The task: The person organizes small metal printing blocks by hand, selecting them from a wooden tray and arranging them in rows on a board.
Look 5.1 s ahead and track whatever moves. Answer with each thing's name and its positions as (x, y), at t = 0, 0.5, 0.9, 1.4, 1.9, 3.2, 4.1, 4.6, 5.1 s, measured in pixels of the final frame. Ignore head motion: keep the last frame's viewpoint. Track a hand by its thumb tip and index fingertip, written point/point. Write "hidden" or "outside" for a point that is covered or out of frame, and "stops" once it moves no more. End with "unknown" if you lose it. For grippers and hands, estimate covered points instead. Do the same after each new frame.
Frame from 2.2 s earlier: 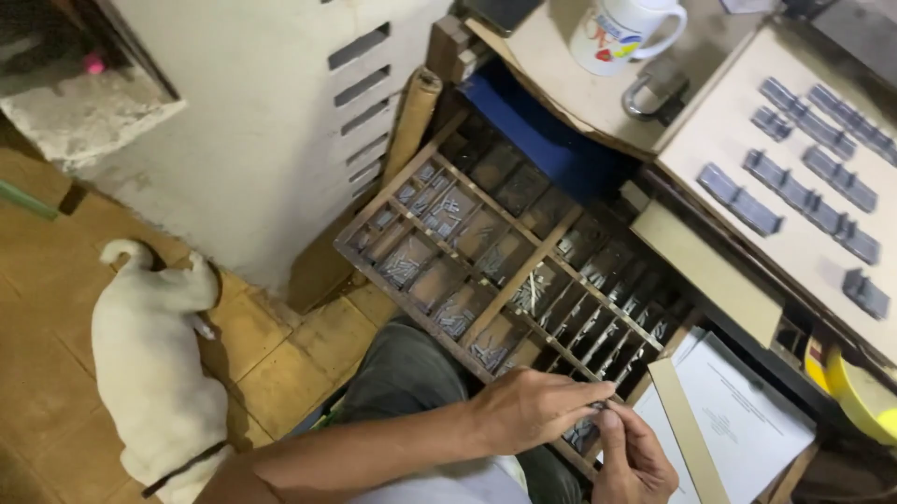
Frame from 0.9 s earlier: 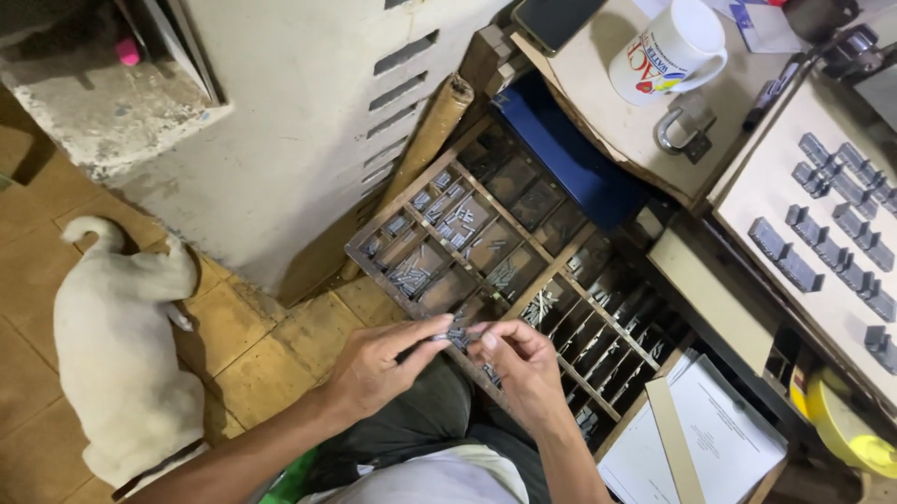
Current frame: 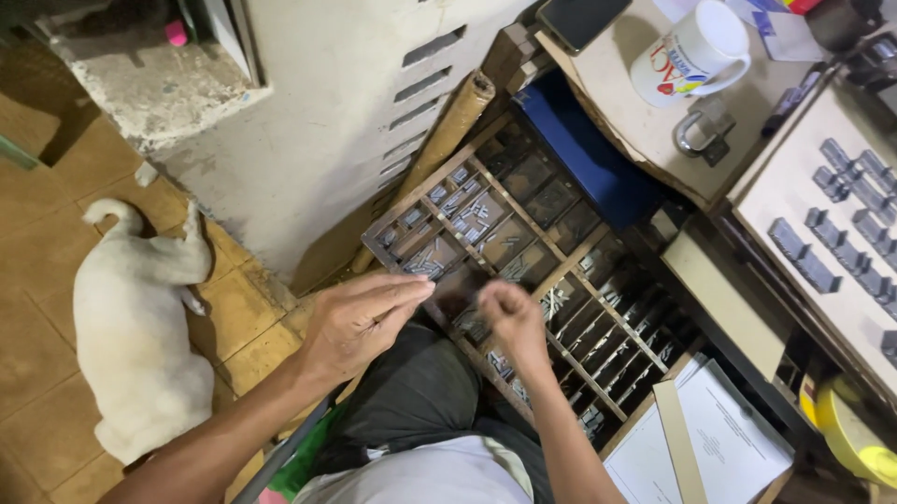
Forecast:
line of small metal type: (426, 281) (445, 294) (459, 303) (476, 314) (480, 344) hidden hidden (454, 309) (475, 321)
single metal type piece: hidden hidden hidden (492, 321) (503, 343) hidden hidden hidden hidden
left hand: (424, 292)/(440, 281) (424, 291)/(439, 282) (431, 296)/(443, 289) (465, 339)/(474, 321) (486, 352)/(493, 328) (473, 361)/(486, 348) (486, 412)/(503, 330) (456, 319)/(463, 294) (474, 304)/(477, 297)
right hand: (481, 298)/(478, 295) (445, 308)/(456, 308) (449, 310)/(453, 303) (505, 325)/(494, 320) (518, 346)/(510, 348) (517, 359)/(514, 359) (504, 348)/(497, 359) (486, 285)/(472, 293) (523, 203)/(523, 203)

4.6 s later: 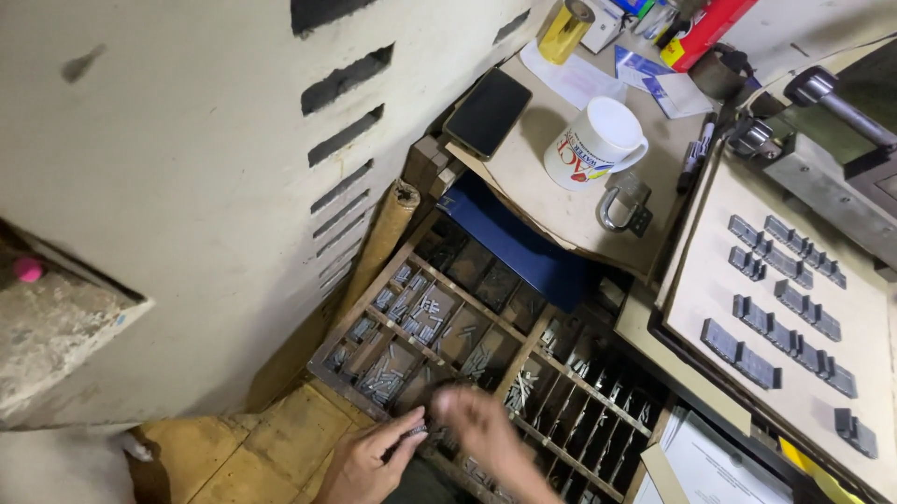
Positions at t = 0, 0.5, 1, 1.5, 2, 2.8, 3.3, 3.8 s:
line of small metal type: (416, 430) (437, 452) (467, 484) outside outside outside outside outside
single metal type piece: hidden hidden (514, 420) outside outside outside hidden hidden
left hand: (419, 442)/(423, 409) (430, 443)/(432, 432) (473, 495)/(476, 450) outside/(522, 500) outside outside outside outside
right hand: (444, 399)/(432, 408) (472, 284)/(472, 284) (518, 434)/(511, 424) outside outside outside outside outside

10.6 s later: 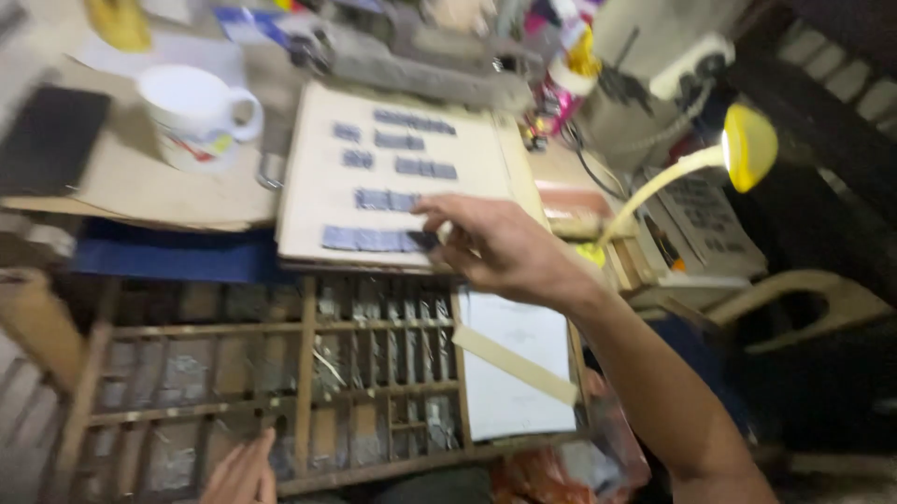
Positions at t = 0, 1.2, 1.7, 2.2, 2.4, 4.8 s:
short block of metal type: (423, 241) (489, 244) stops
right hand: (439, 254)/(406, 217) (525, 220)/(522, 231) (473, 231)/(500, 232) (477, 237)/(488, 225) (464, 233)/(480, 222) (517, 213)/(491, 200)

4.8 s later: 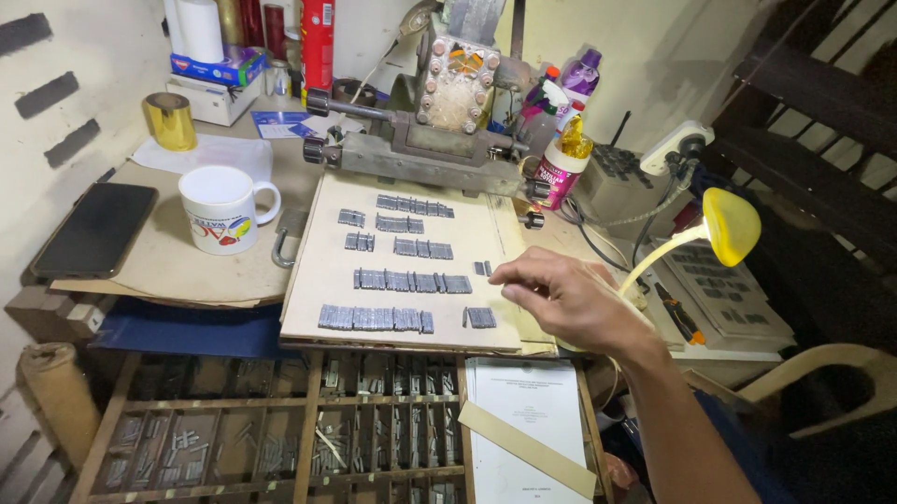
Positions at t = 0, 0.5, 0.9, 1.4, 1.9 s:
short block of metal type: (479, 318) (479, 318) (479, 318) (492, 313) (496, 311)
right hand: (509, 290)/(485, 278) (512, 307)/(479, 278) (477, 336)/(465, 298) (476, 322)/(481, 321) (480, 320)/(484, 319)

